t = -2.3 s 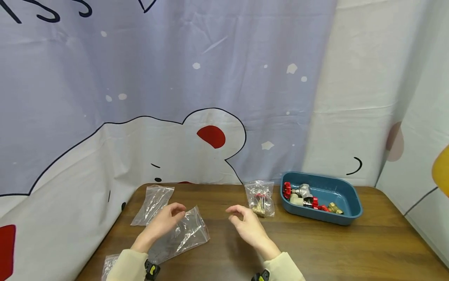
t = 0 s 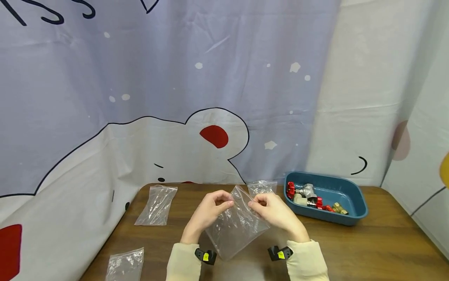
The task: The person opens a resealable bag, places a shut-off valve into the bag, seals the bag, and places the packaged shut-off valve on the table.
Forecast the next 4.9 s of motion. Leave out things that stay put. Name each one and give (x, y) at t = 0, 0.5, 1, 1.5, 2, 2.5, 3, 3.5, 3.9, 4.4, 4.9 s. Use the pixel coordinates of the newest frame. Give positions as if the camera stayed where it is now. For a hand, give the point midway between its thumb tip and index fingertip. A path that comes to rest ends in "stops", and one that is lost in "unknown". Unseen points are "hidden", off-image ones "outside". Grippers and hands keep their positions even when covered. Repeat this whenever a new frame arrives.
large clear resealable bag: (237, 223) (250, 211) (248, 208) (248, 210) (249, 208) (251, 209) (251, 213) (246, 221) (244, 225) stops
left hand: (233, 201) (239, 186) (253, 201) (245, 208) (241, 210) (244, 212) (247, 203) (235, 201) (236, 206) stops
right hand: (251, 207) (259, 199) (256, 200) (265, 202) (277, 203) (277, 202) (276, 203) (269, 207) (267, 207) (266, 204) (287, 183)

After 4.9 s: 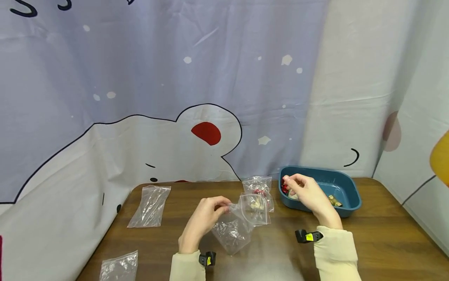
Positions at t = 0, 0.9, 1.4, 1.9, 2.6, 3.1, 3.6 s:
right hand: (282, 179) (304, 169) (304, 172) (303, 179) (298, 176) (296, 172) unknown

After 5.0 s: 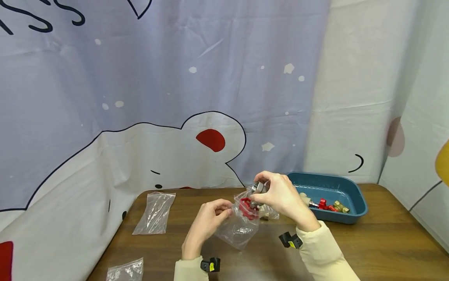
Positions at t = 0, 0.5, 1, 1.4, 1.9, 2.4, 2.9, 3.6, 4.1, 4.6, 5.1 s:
large clear resealable bag: (241, 221) (239, 219) (238, 222) (241, 227) (235, 226) (236, 223) (240, 220) (238, 216) (236, 214) (257, 224) (259, 232)
silver shut-off valve with red handwheel: (253, 198) (258, 201) (254, 204) (250, 205) (242, 212) (238, 219) (240, 225) (236, 223) (231, 224) (259, 235) (260, 243)
left hand: (232, 208) (230, 204) (235, 208) (241, 209) (241, 202) (240, 198) (237, 195) (233, 192) (228, 192) (239, 207) (240, 209)
right hand: (252, 189) (257, 190) (255, 191) (251, 194) (241, 203) (233, 207) (238, 201) (252, 214) (261, 206) (280, 204) (281, 207)

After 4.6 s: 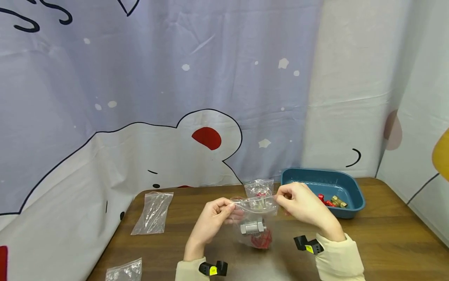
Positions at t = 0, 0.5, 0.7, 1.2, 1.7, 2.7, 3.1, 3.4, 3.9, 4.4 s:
large clear resealable bag: (254, 222) (256, 230) (256, 231) (254, 230) (256, 234) stops
right hand: (277, 202) (278, 205) (277, 204) (262, 193) (245, 207) (246, 211) stops

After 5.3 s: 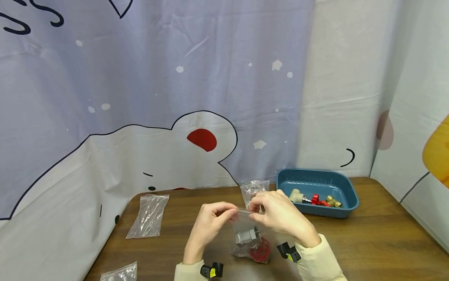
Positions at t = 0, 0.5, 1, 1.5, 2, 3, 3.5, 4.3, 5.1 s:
right hand: (249, 215) (250, 215) (247, 216) (252, 215) (251, 215) (256, 217) (254, 217) (257, 220) (262, 219)

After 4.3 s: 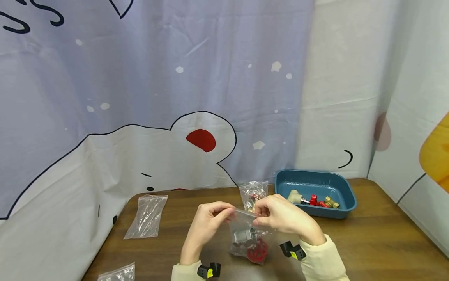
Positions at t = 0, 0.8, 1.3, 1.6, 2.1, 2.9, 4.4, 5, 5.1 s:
left hand: (235, 208) (233, 208) (234, 208) (233, 208) (232, 208) (232, 207) (246, 233) (240, 228) (238, 225)
right hand: (256, 220) (261, 219) (262, 220) (267, 220) (268, 220) (273, 218) (266, 229) (260, 230) (258, 228)

